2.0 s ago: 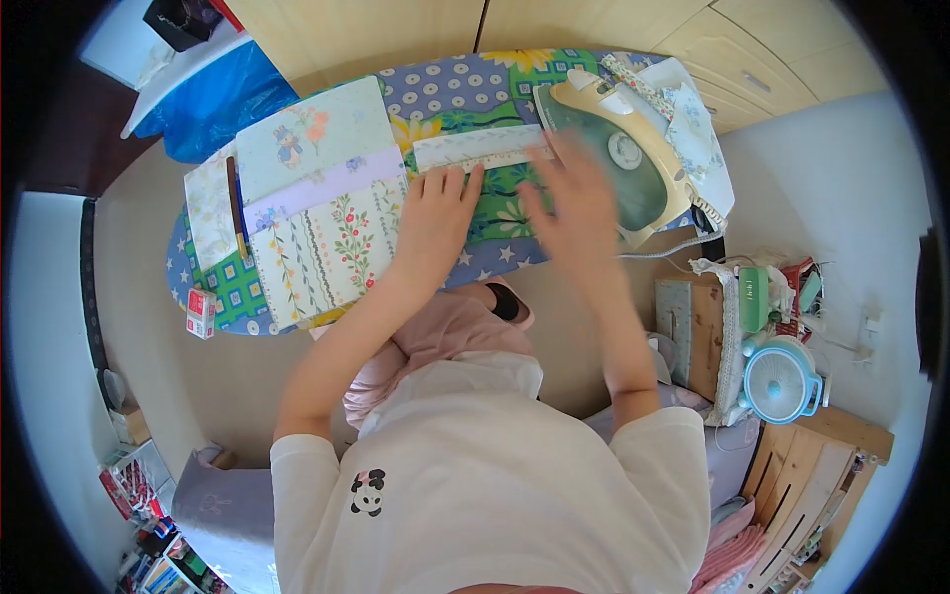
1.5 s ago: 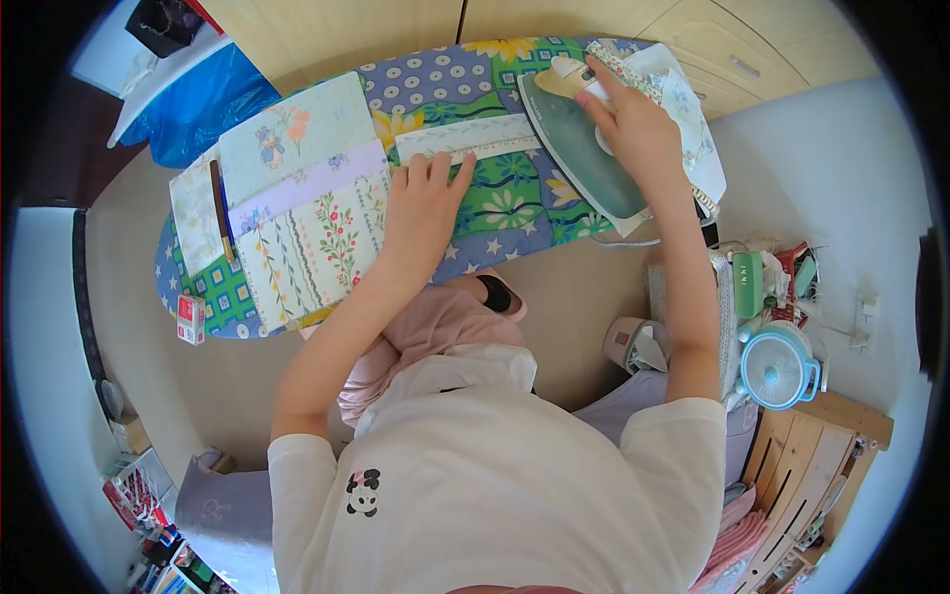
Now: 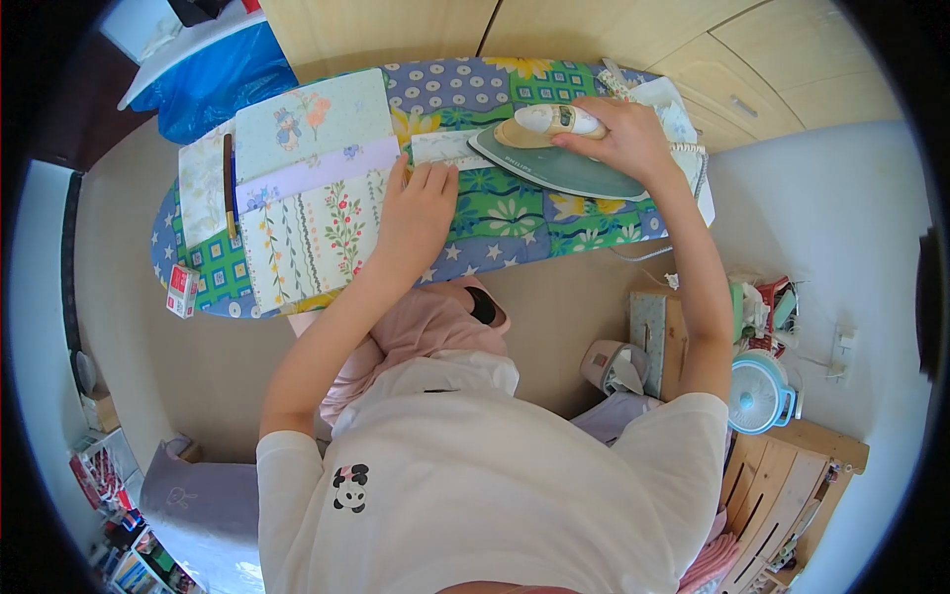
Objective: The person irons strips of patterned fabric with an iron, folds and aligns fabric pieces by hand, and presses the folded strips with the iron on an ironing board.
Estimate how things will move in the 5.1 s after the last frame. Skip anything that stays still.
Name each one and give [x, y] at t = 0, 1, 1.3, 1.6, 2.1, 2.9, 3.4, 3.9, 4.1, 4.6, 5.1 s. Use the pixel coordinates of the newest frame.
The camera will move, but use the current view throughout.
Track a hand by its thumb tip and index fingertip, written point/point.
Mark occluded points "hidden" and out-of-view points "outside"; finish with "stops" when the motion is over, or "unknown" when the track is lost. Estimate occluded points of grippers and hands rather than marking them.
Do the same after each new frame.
cream and green steam iron: [564, 153] [560, 153] [560, 152] [558, 151] [564, 152] [570, 166] [559, 164] [555, 164] stops
left hand: [442, 200]/[451, 171] [443, 193]/[473, 160] [443, 194]/[458, 160] [443, 194]/[453, 160] [442, 194]/[461, 162] [429, 180]/[451, 146] [433, 172]/[447, 147] [430, 168]/[436, 137] stops
right hand: [558, 144]/[576, 107] [550, 139]/[573, 116] [550, 141]/[571, 117] [551, 141]/[571, 114] [554, 141]/[573, 108] [555, 139]/[586, 125] [547, 148]/[577, 123] [542, 144]/[572, 119] [544, 147]/[574, 121] stops

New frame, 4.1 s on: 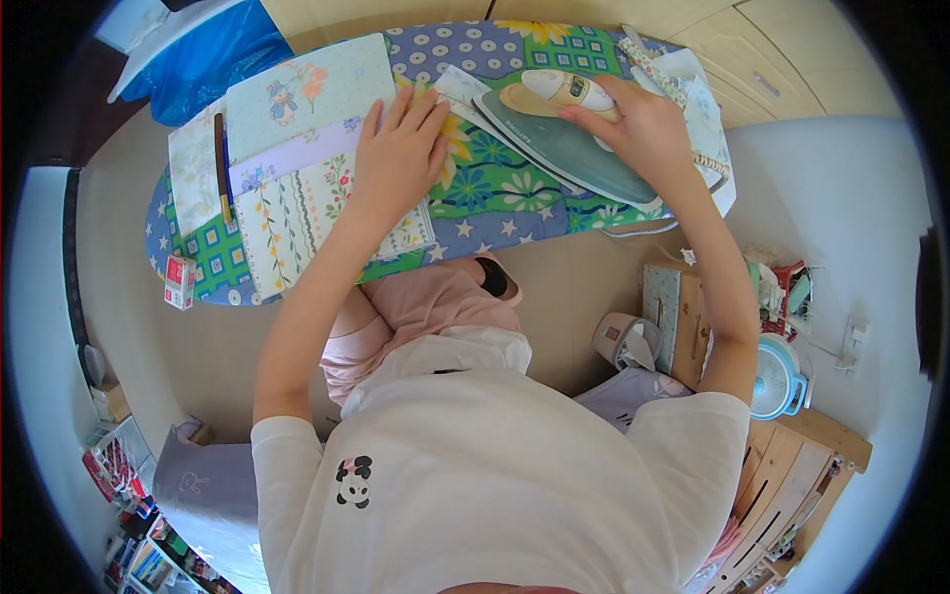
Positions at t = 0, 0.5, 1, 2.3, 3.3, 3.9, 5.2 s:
white folded fabric strip with vine print: [482, 113] [480, 113] [475, 107] [459, 91] stops
left hand: [439, 138]/[445, 105] [440, 137]/[450, 110] [439, 136]/[449, 105] [447, 138]/[449, 105] [446, 141]/[438, 100] [446, 139]/[431, 102] [387, 224]/[385, 176]
right hand: [564, 116]/[597, 90] [558, 121]/[595, 94] [559, 121]/[593, 89] [565, 139]/[606, 114] [553, 124]/[579, 88] [542, 129]/[583, 100] [709, 139]/[724, 130]

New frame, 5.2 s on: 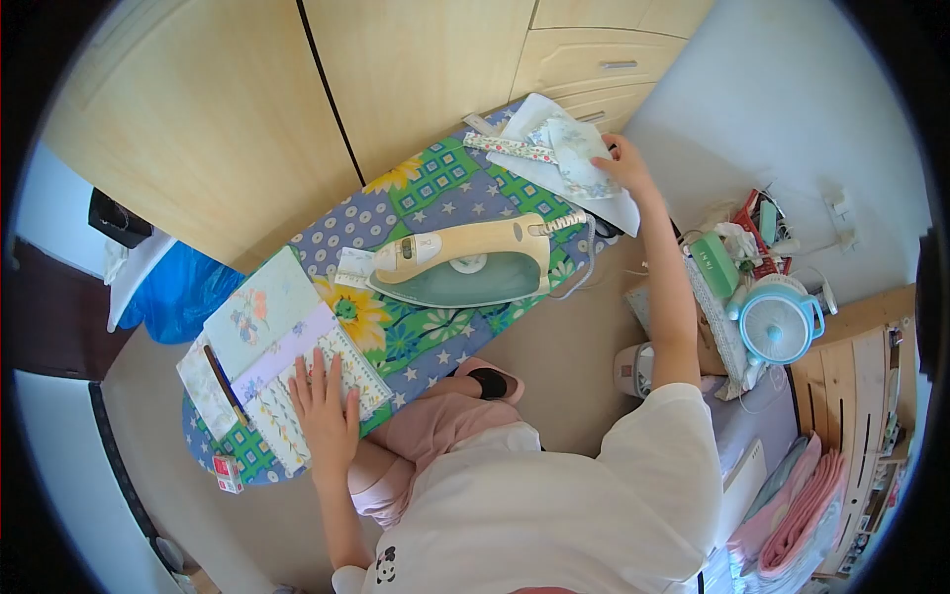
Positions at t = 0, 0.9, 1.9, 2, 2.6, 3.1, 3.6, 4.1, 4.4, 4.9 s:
folded floral fabric strip with scalloped print: [512, 147] [492, 99] [334, 408] [342, 404] [338, 407] [354, 407] [340, 417] [327, 431] [335, 450] [345, 459]
left hand: [353, 393]/[335, 359] [365, 404]/[343, 368] [328, 411]/[284, 373] [323, 415]/[296, 376] [312, 420]/[327, 384] [348, 423]/[325, 381] [330, 417]/[337, 394] [316, 418]/[314, 403] [292, 421]/[289, 408] [292, 439]/[282, 427]
right hand: [587, 163]/[599, 142] [496, 115]/[493, 113] [344, 408]/[334, 425] [355, 397]/[341, 420] [357, 409]/[346, 406] [356, 397]/[352, 433] [354, 417]/[349, 436] [358, 452]/[374, 450] [362, 456]/[374, 456] [374, 457]/[389, 456]

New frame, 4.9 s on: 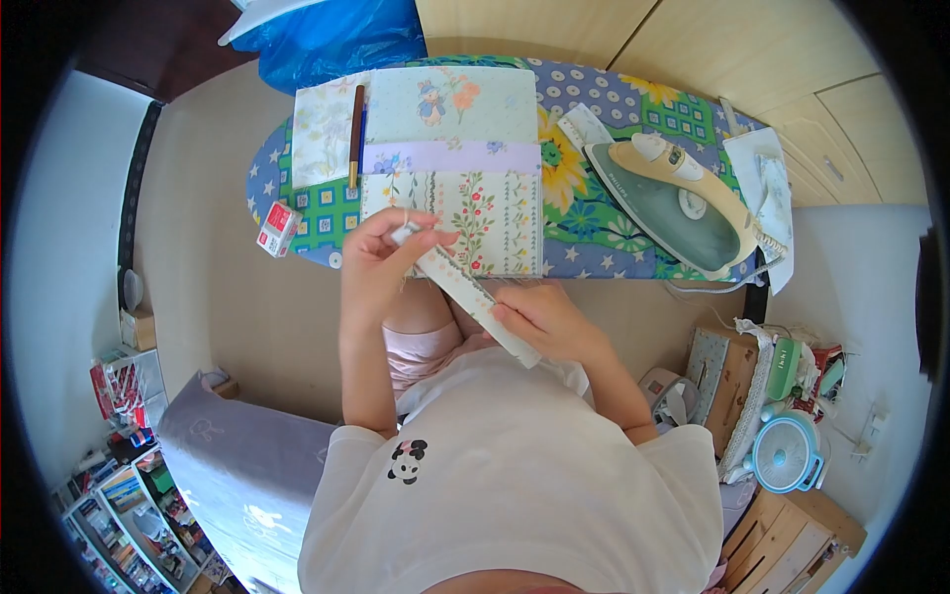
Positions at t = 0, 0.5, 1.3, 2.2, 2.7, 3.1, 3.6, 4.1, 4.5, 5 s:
folded floral fabric strip with scalloped print: [465, 293] [464, 293] [529, 322] [551, 247] [585, 250] [615, 294] [628, 293] [851, 202] [751, 178] [751, 178]
left hand: [431, 235]/[428, 214] [393, 266]/[388, 264] [517, 336]/[521, 320] [530, 299]/[535, 290] [533, 303]/[530, 306] [556, 339]/[567, 338] [532, 299]/[541, 275] [520, 273]/[537, 273] [522, 262]/[538, 268] [516, 233]/[528, 218]
right hand: [496, 310]/[502, 318] [517, 306]/[515, 305] [538, 317]/[547, 318] [543, 255]/[548, 248] [578, 262]/[581, 243] [634, 285]/[623, 276] [666, 283]/[651, 277] [861, 219]/[854, 199] [772, 202]/[778, 181] [776, 166]/[776, 158]

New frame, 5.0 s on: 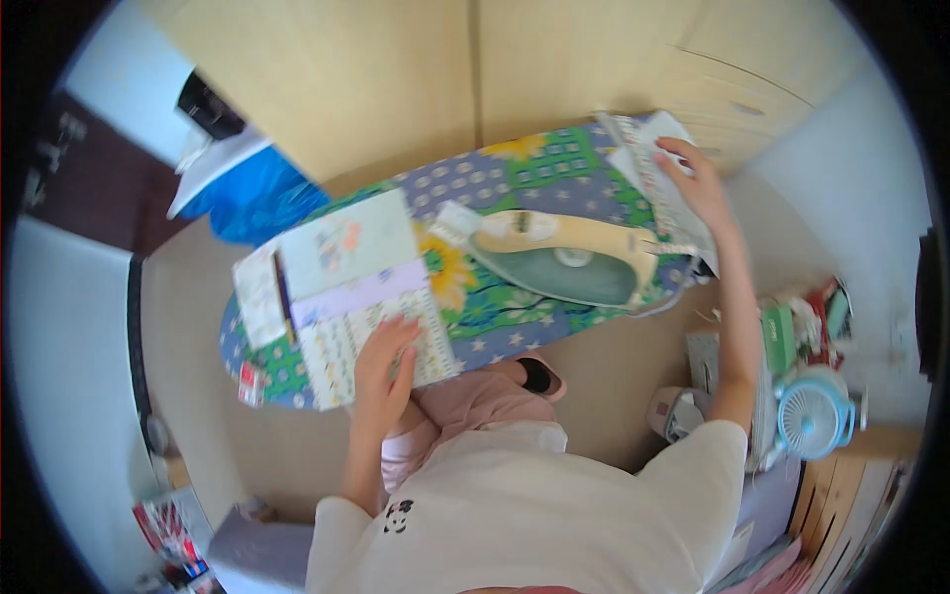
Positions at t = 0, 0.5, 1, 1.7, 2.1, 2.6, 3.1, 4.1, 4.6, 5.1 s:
cream and green steam iron: [564, 255] [554, 255] [559, 254] [580, 232] [555, 257] [563, 279] [555, 275] [552, 275] [544, 274] [539, 275]
white folded fabric strip with vine print: [454, 224] [454, 224] [454, 224] [454, 224] [454, 224] [483, 249] [474, 248] [472, 246] [469, 245] [464, 245]
left hand: [409, 350]/[415, 333] [439, 293]/[443, 263] [429, 258]/[436, 237] [429, 267]/[437, 250] [432, 270]/[430, 260] [450, 264]/[444, 259] [451, 264]/[441, 264] [451, 263]/[440, 230] stops
right hand: [658, 157]/[659, 145] [524, 257]/[524, 205] [524, 253]/[527, 207] [554, 232]/[555, 178] [532, 263]/[525, 212] [542, 289]/[533, 241] [529, 282]/[522, 233] [522, 284]/[523, 236] [513, 281]/[515, 232] [509, 283]/[510, 235]

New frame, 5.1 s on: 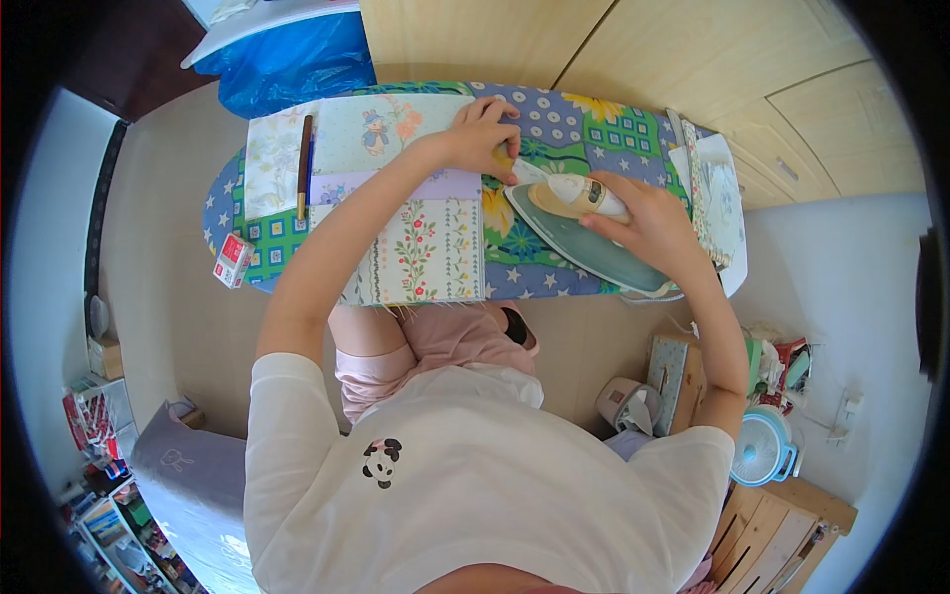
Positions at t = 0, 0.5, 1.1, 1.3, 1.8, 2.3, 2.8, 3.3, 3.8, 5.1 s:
cream and green steam iron: [591, 229] [585, 226] [579, 227] [579, 228] [577, 228] [579, 229] [578, 229] [578, 228] [576, 228] [625, 230]
left hand: [508, 181]/[506, 156] [493, 124]/[496, 124] [428, 281]/[422, 227] [433, 264]/[422, 210] [442, 272]/[432, 217] [447, 260]/[436, 206] [450, 260]/[451, 211] [464, 275]/[450, 205] [425, 264]/[441, 226] [456, 294]/[458, 197]
right hand: [586, 224]/[597, 180] [577, 219]/[586, 177] [576, 215]/[589, 174] [579, 214]/[592, 174] [577, 215]/[591, 174] [577, 216]/[593, 175] [578, 216]/[594, 176] [576, 215]/[594, 176] [578, 216]/[594, 176] [618, 213]/[637, 173]

